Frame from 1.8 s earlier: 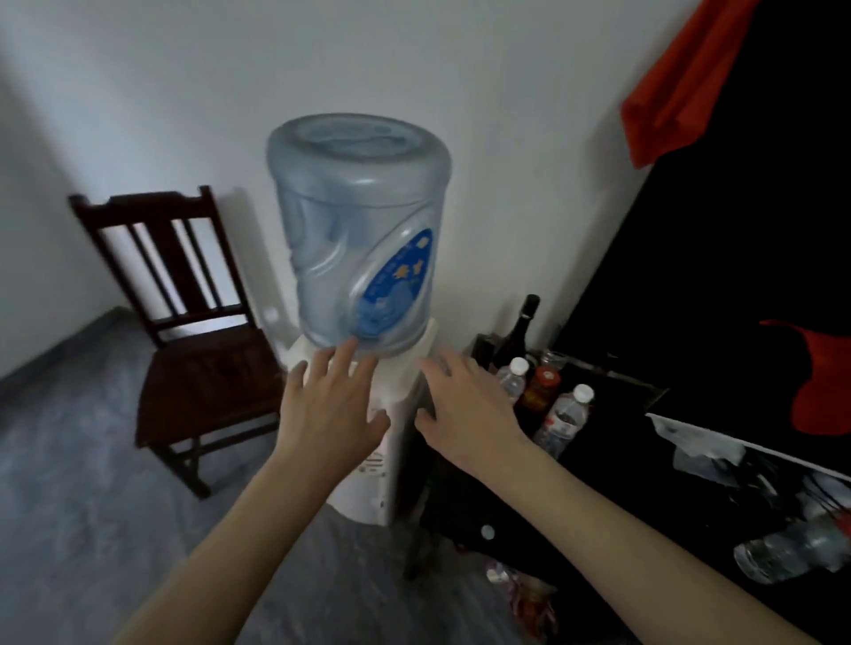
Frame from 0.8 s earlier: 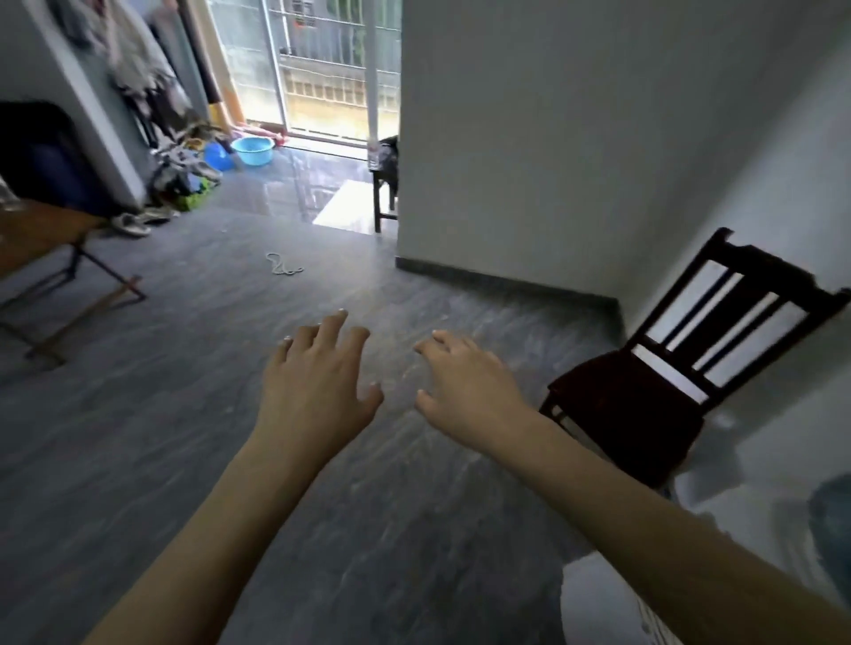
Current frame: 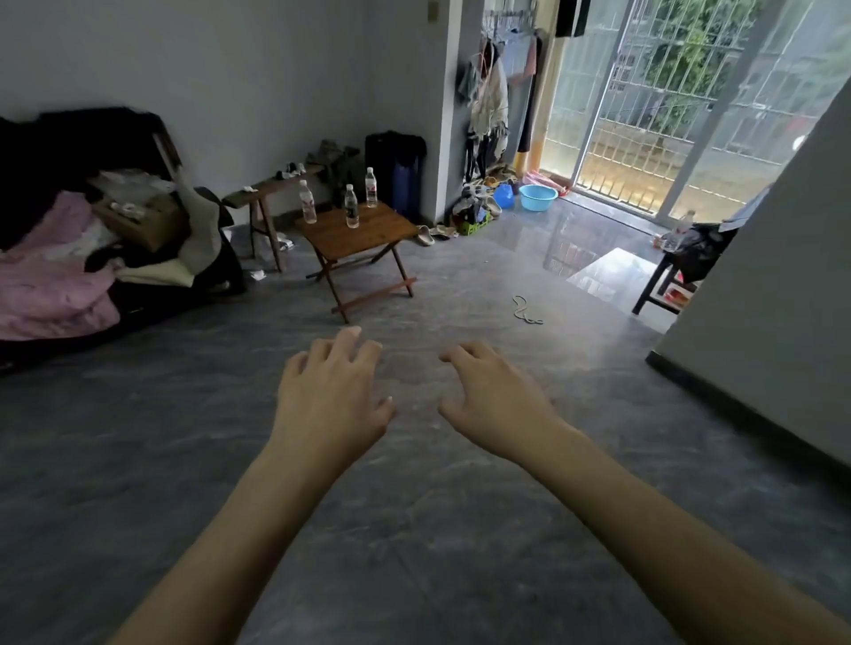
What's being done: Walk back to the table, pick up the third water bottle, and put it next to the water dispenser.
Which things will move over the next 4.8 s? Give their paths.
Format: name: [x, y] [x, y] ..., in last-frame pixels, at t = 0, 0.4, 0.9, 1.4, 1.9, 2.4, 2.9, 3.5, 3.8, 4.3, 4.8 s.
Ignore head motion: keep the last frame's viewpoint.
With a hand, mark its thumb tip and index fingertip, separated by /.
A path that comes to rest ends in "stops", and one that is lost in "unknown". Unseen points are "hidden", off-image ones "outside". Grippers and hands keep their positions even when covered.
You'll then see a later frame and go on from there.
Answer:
left hand: [396, 392]/[379, 338] [404, 303]/[388, 265] [401, 226]/[384, 200] [355, 172]/[342, 152] [372, 150]/[363, 134] [390, 129]/[381, 117] [369, 123]/[359, 115] [349, 120]/[341, 113] [347, 124]/[339, 117] [346, 137]/[336, 135] [345, 183]/[335, 179]
right hand: [439, 397]/[443, 355] [439, 300]/[439, 274] [430, 229]/[426, 214] [377, 174]/[375, 166] [394, 154]/[392, 149] [411, 127]/[408, 127] [389, 124]/[385, 124] [367, 117]/[362, 118] [364, 120]/[360, 122] [361, 138]/[355, 140] [361, 177]/[357, 180]

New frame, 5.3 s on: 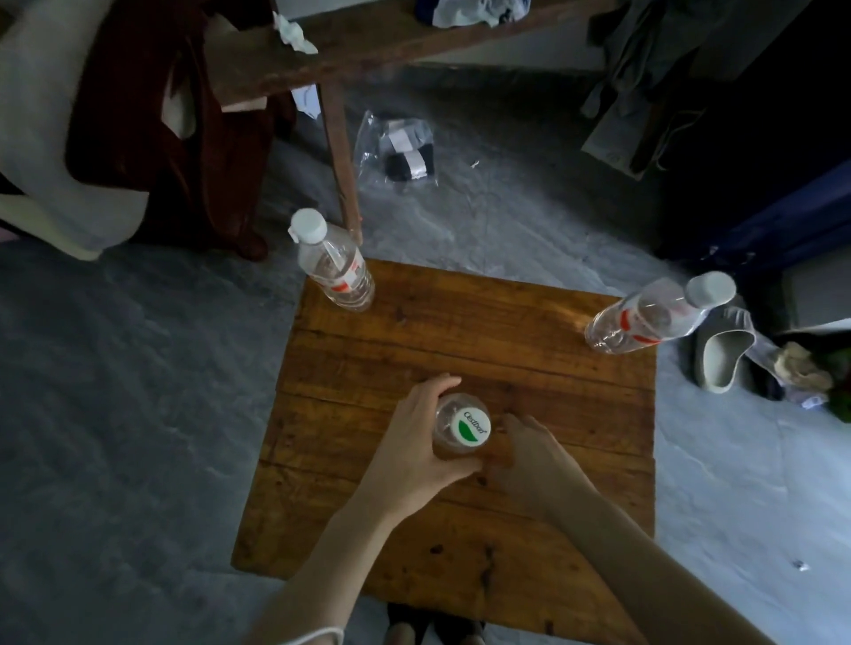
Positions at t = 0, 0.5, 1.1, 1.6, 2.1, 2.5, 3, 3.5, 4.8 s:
green-label water bottle: [461, 424] [464, 404] hidden hidden hidden hidden hidden hidden hidden
left hand: [484, 467]/[459, 380] [502, 449]/[473, 371] unknown
right hand: [487, 463]/[492, 425] [504, 446]/[500, 427] outside/[698, 391] unknown

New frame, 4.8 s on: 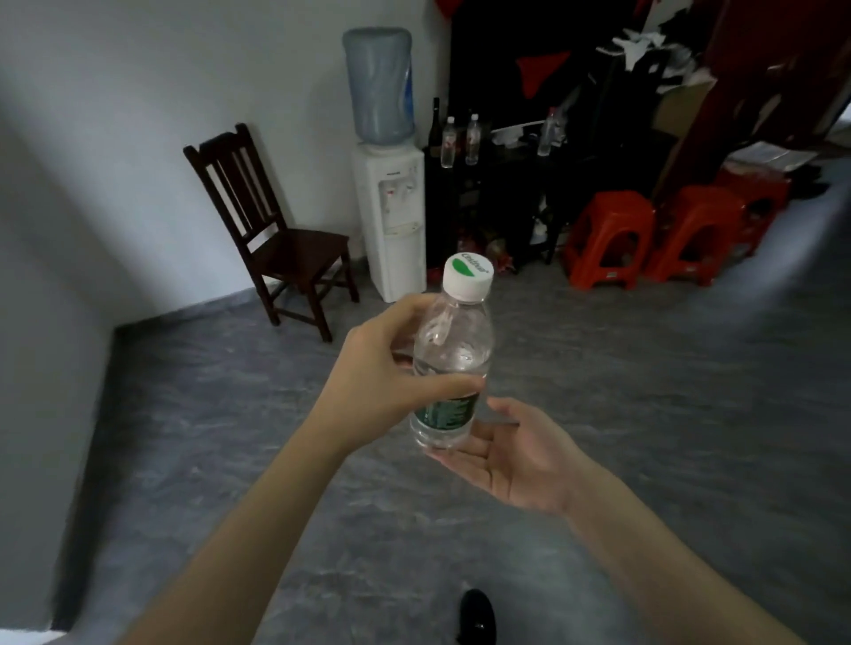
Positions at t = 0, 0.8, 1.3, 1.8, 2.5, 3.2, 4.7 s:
green-label water bottle: [452, 355] [491, 175] [456, 114] [489, 98] [517, 77] [508, 65] [501, 113]
left hand: [477, 383]/[459, 310] [507, 178]/[498, 146] [466, 113]/[464, 90] [497, 96]/[497, 79] [526, 73]/[522, 62] [514, 61]/[513, 51] [508, 113]/[503, 98]
right hand: [479, 402]/[435, 431] [501, 229]/[471, 254] [464, 163]/[441, 182] [494, 141]/[473, 156] [524, 103]/[505, 119] [512, 96]/[497, 108] [505, 144]/[499, 149]

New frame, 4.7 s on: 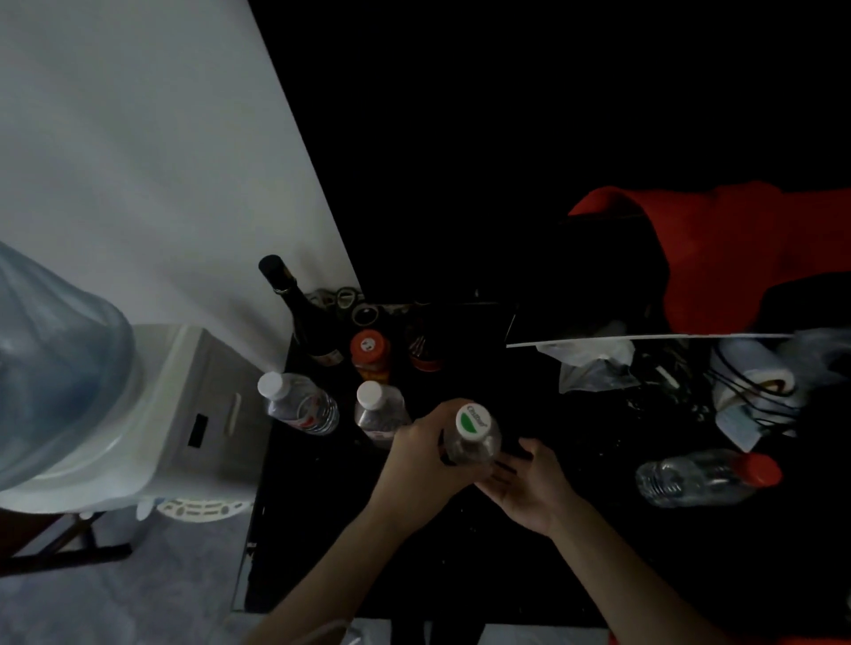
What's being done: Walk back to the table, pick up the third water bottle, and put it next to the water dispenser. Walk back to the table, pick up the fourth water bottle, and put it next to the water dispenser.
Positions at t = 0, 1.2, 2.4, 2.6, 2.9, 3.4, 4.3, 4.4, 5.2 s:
green-label water bottle: [471, 436] [469, 422] [432, 548] [432, 548] [432, 548] [432, 548] hidden hidden hidden
left hand: [492, 463]/[491, 404] [482, 430]/[476, 397] outside outside outside unknown
right hand: [514, 439]/[480, 451] [501, 421]/[477, 435] outside outside outside unknown

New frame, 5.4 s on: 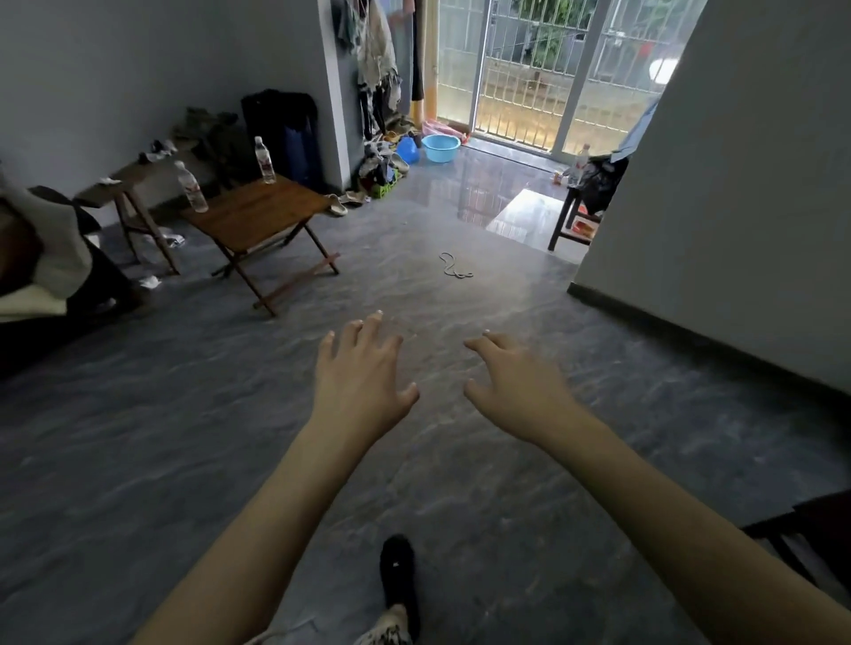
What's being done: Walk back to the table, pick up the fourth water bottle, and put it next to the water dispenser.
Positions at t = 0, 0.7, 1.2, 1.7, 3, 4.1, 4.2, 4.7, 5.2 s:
left hand: [419, 381]/[398, 331] [383, 212]/[367, 186] [397, 169]/[382, 150] [422, 117]/[408, 102] [396, 77]/[384, 71] [332, 62]/[315, 58] [323, 61]/[307, 58] [286, 70]/[270, 69] [260, 82]/[249, 85]
right hand: [462, 380]/[465, 336] [407, 205]/[407, 184] [419, 155]/[418, 139] [442, 110]/[439, 97] [412, 77]/[407, 71] [346, 59]/[336, 59] [335, 59]/[325, 58] [298, 68]/[287, 68] [266, 86]/[258, 91]

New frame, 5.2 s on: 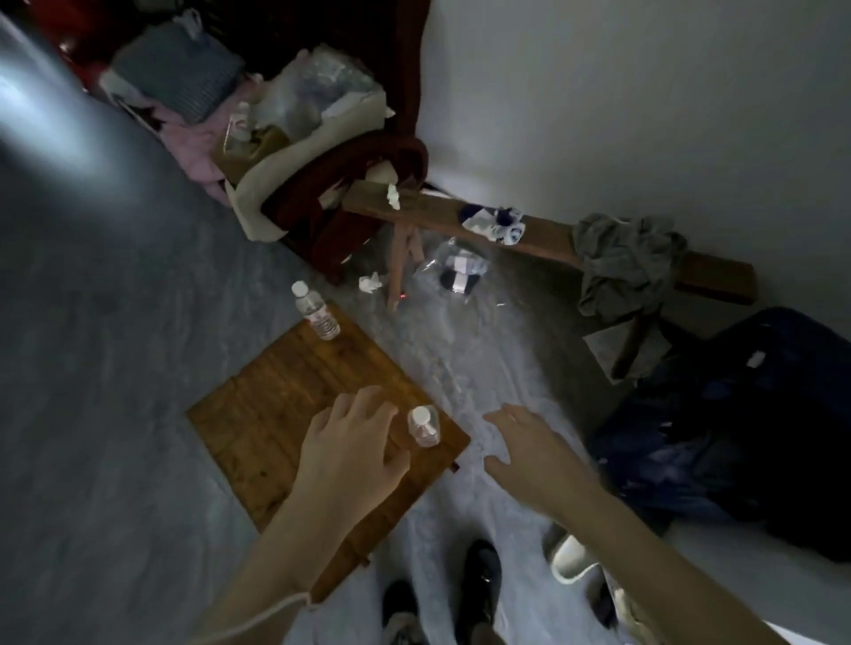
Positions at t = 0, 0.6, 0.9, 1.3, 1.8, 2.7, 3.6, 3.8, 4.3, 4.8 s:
red-label water bottle: [424, 426] [424, 426] [425, 428] [432, 411] [450, 360] [754, 269] hidden hidden hidden hidden
left hand: [412, 445]/[401, 404] [434, 458]/[402, 397] [436, 445]/[421, 407] [446, 421]/[429, 392] [463, 380]/[449, 337] [817, 312]/outside unknown
right hand: [483, 451]/[484, 418] [459, 456]/[457, 429] [452, 453]/[453, 430] [442, 434]/[442, 433] [474, 404]/[458, 403] [714, 348]/[631, 347] outside unknown

